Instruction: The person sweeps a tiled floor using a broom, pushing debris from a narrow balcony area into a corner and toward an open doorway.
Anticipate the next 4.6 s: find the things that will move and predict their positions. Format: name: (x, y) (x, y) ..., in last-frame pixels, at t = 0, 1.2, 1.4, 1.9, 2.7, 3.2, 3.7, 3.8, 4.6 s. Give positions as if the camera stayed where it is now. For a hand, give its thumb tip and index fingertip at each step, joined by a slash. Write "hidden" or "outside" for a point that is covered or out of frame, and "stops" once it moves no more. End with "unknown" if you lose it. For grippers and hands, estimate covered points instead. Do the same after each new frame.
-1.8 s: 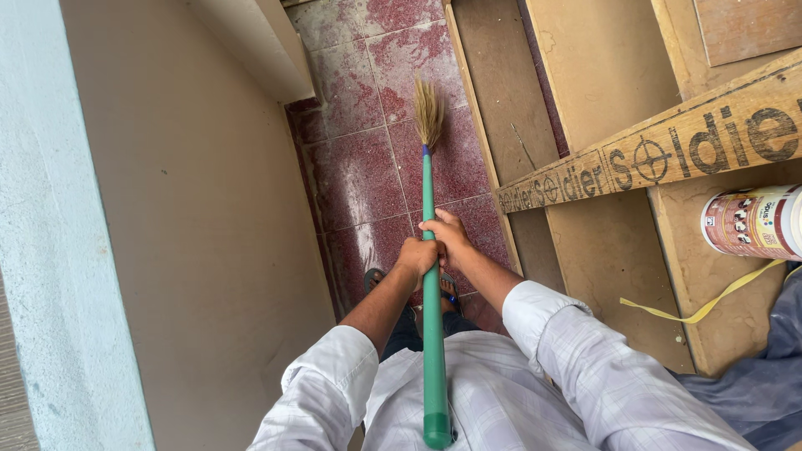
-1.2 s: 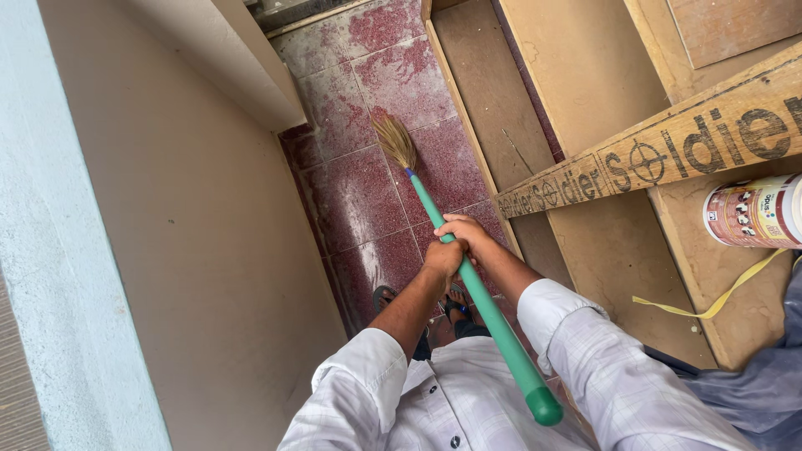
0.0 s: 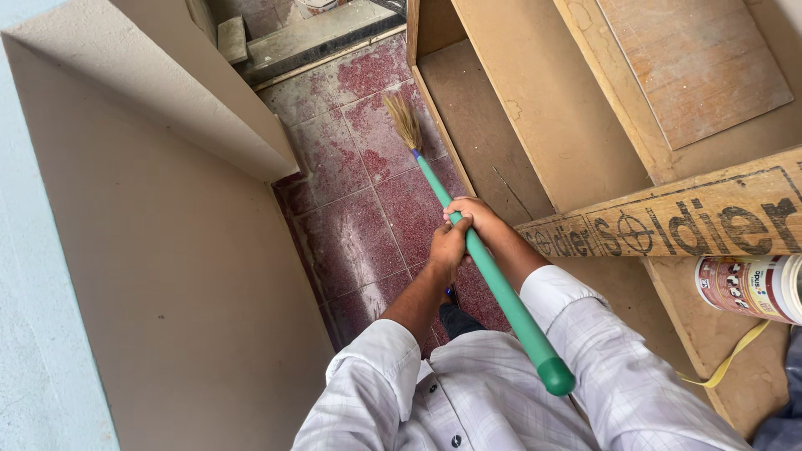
grass broom with green handle: (460, 224) (484, 210) (484, 201) (480, 189) (474, 167) (463, 158) (453, 131) (451, 128) (422, 100)
left hand: (466, 218)/(469, 230) (465, 198)/(488, 209) (467, 195)/(488, 204) (465, 173)/(484, 182) (466, 154)/(484, 170) (450, 140)/(471, 159) (442, 112)/(458, 132) (438, 108)/(454, 128) (411, 77)/(423, 94)
right hand: (448, 209)/(446, 211) (459, 206)/(460, 208) (457, 200)/(450, 198) (461, 175)/(460, 177) (456, 157)/(452, 148) (446, 150)/(443, 151) (438, 115)/(434, 113) (435, 112)/(433, 112) (410, 87)/(411, 85)

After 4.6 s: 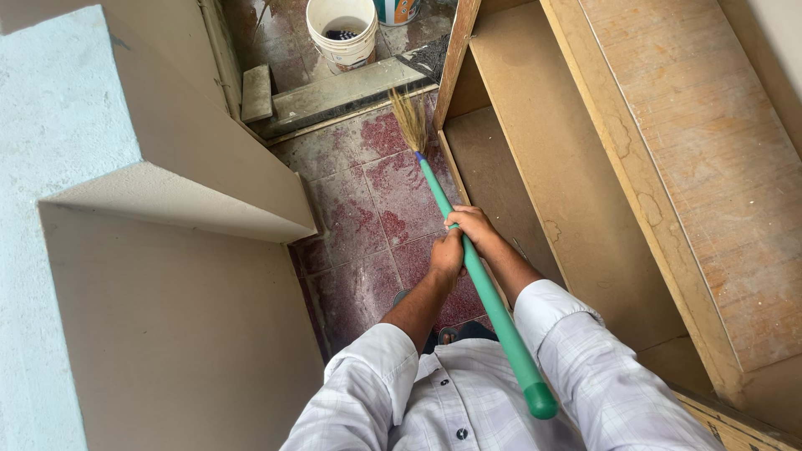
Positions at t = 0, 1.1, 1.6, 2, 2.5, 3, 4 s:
grass broom with green handle: (464, 243) (452, 201) (419, 189) (450, 161) (453, 174) (458, 144) (385, 101)
left hand: (456, 229)/(467, 246) (444, 185)/(455, 201) (403, 177)/(424, 187) (431, 158)/(449, 165) (436, 178)/(459, 180) (441, 144)/(459, 148) (349, 115)/(367, 117)
right hand: (450, 223)/(449, 213) (441, 186)/(440, 188) (398, 180)/(397, 183) (424, 155)/(416, 152) (430, 183)/(443, 186) (435, 153)/(444, 156) (361, 103)/(373, 106)

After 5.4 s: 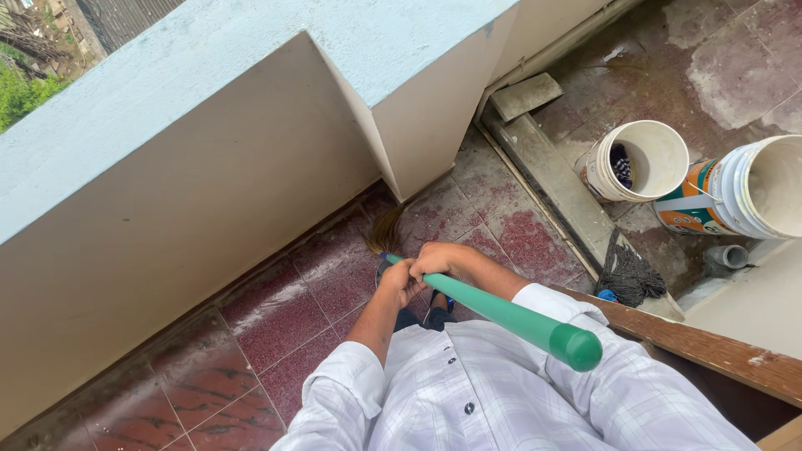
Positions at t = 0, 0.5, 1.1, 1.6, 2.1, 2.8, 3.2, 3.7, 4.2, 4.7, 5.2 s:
grass broom with green handle: (435, 281) (449, 295) (408, 313) (372, 311) (346, 323) (370, 324) (378, 343) (394, 348) (402, 323) (406, 300) (420, 255)
left hand: (415, 262)/(423, 265) (419, 268)/(426, 273) (389, 287)/(396, 290) (357, 284)/(367, 289) (329, 304)/(337, 309) (359, 308)/(366, 306) (359, 321)/(369, 321) (377, 335)/(385, 332) (375, 329)/(386, 324) (384, 323)/(391, 314) (430, 278)/(430, 268)
right hand: (420, 280)/(426, 282) (430, 291)/(436, 292) (388, 314)/(395, 312) (352, 313)/(360, 313) (323, 332)/(334, 335) (346, 329)/(353, 334) (358, 351)/(364, 355) (370, 364)/(378, 369) (386, 338)/(397, 339) (405, 327)/(405, 331) (436, 272)/(434, 266)

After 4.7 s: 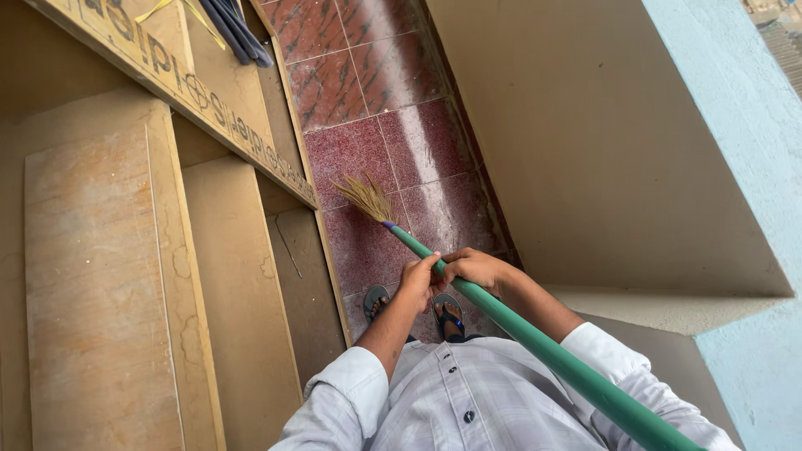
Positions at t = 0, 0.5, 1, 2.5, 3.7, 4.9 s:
grass broom with green handle: (459, 283) (482, 304) (474, 285) (526, 269) (492, 274) (464, 226)
left hand: (436, 254)/(440, 263) (451, 305)/(461, 308) (438, 273)/(446, 278) (503, 271)/(513, 270) (456, 261)/(462, 263) (439, 218)/(445, 223)
right hand: (446, 278)/(436, 275) (469, 317)/(471, 315) (457, 291)/(460, 296) (513, 276)/(518, 279) (473, 273)/(472, 278) (447, 218)/(447, 227)

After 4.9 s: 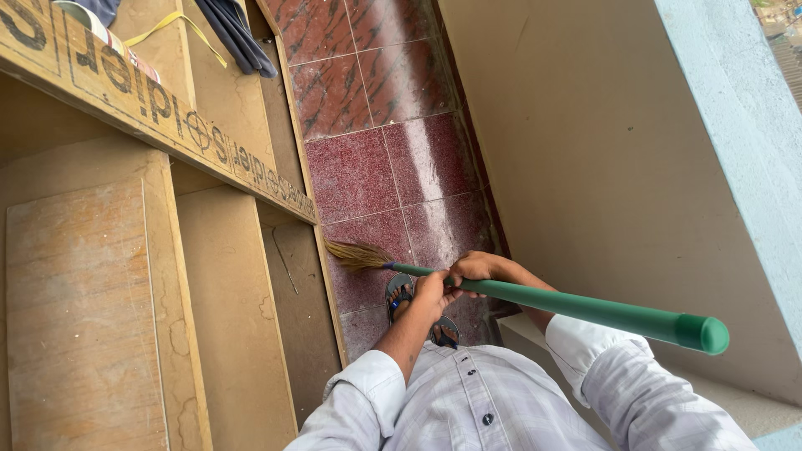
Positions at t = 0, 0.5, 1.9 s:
grass broom with green handle: (474, 284) (461, 258) (396, 259)
left hand: (447, 270)/(453, 274) (442, 237)/(448, 245) (410, 259)/(404, 266)
right hand: (458, 280)/(456, 287) (454, 241)/(449, 249) (404, 240)/(407, 246)

